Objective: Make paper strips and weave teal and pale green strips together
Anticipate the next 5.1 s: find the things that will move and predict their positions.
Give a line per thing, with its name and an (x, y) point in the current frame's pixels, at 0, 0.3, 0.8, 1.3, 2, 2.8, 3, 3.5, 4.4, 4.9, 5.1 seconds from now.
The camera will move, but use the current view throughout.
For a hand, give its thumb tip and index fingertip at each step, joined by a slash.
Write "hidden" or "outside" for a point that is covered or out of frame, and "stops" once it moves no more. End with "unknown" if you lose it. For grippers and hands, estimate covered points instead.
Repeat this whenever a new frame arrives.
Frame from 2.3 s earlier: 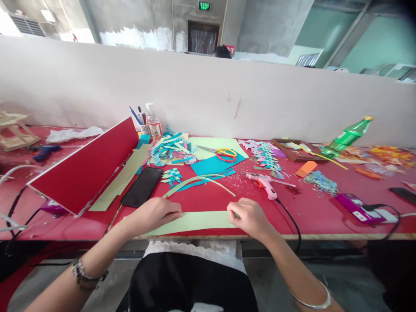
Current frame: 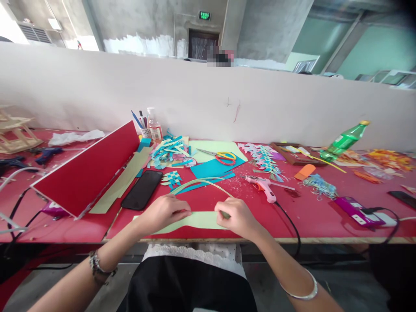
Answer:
wide pale green paper strip: (194, 220) (183, 212) (197, 218) (193, 220) (194, 216) (194, 215) (196, 214) (195, 215) (188, 214) (196, 212) (187, 209)
left hand: (190, 214)/(187, 217) (181, 209)/(177, 211) (196, 222)/(194, 223) (173, 221)/(170, 223) (194, 240)/(196, 219) (169, 243)/(172, 219) (160, 243)/(163, 220) (156, 244)/(157, 222) (154, 239)/(156, 238) (184, 191)/(183, 178) (191, 166)/(194, 171)
right hand: (221, 213)/(219, 219) (254, 203)/(252, 208) (209, 225)/(207, 225) (215, 218)/(219, 223) (235, 213)/(231, 210) (227, 231)/(230, 210) (232, 230)/(236, 209) (230, 225)/(228, 214) (215, 205)/(210, 206) (200, 189)/(194, 190) (197, 187)/(191, 187)

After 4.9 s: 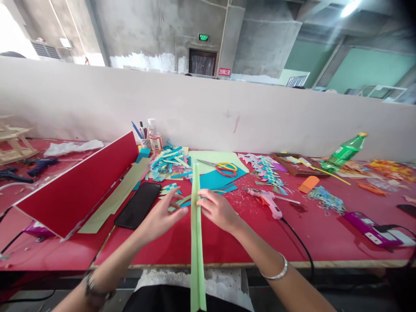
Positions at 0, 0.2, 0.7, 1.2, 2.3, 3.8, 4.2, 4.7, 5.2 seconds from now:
wide pale green paper strip: (197, 232) (187, 228) (200, 223) (199, 218) (195, 219) (181, 203) (194, 211) (203, 227) (202, 231)
left hand: (184, 208)/(183, 192) (192, 180)/(194, 185) (201, 187)/(201, 191) (195, 184)/(197, 183) (196, 184)/(194, 189) (163, 176)/(166, 175) (183, 178)/(182, 179) (205, 201)/(205, 199) (206, 203)/(206, 201)
right hand: (202, 205)/(195, 206) (198, 203)/(191, 203) (199, 181)/(204, 185) (197, 187)/(201, 188) (197, 187)/(201, 194) (207, 232)/(205, 238) (198, 203)/(198, 211) (203, 184)/(209, 191) (205, 185)/(209, 192)

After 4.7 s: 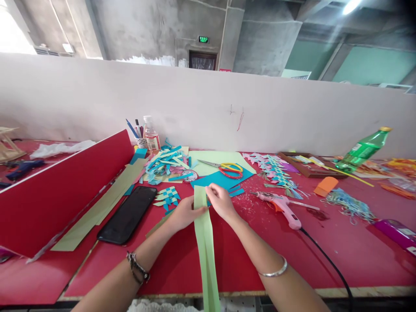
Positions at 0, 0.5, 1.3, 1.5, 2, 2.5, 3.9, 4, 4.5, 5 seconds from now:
wide pale green paper strip: (205, 243) (205, 247) (199, 250) (199, 250) (198, 252) (198, 249) (201, 244) (202, 241) (199, 240) (200, 238)
left hand: (208, 209)/(208, 207) (209, 211)/(209, 208) (202, 193)/(200, 199) (202, 193)/(199, 199) (200, 193)/(195, 200) (202, 194)/(200, 200) (201, 192)/(200, 200) (199, 191)/(198, 198) (201, 192)/(201, 204) (201, 192)/(199, 201)
right hand: (205, 188)/(212, 197) (207, 190)/(212, 198) (200, 194)/(205, 203) (200, 193)/(204, 203) (199, 195)/(202, 205) (202, 191)/(205, 201) stops

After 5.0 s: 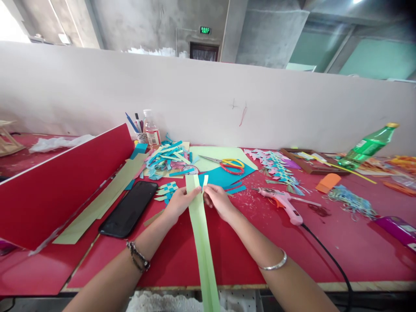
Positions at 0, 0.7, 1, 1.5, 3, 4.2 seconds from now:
wide pale green paper strip: (201, 232) (203, 229) (202, 229) (204, 225) (205, 220) (204, 214)

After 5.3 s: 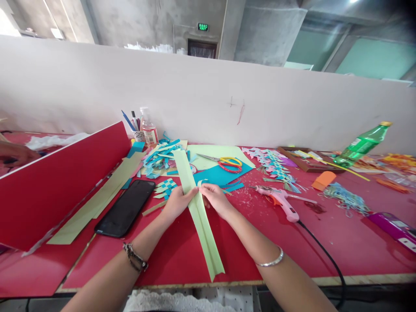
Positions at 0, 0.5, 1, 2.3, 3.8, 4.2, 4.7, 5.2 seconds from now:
wide pale green paper strip: (198, 208) (197, 208) (196, 206) (195, 203) (193, 195) (190, 191) (192, 191) (192, 185)

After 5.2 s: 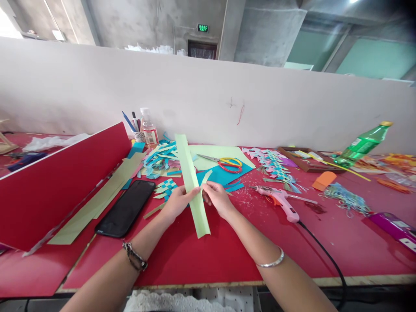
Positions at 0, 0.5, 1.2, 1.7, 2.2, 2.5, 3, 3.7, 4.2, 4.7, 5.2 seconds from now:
wide pale green paper strip: (192, 185) (190, 181) (192, 180) (191, 178) (187, 176) (187, 176) (185, 170) (185, 167) (185, 165) (182, 163) (182, 158)

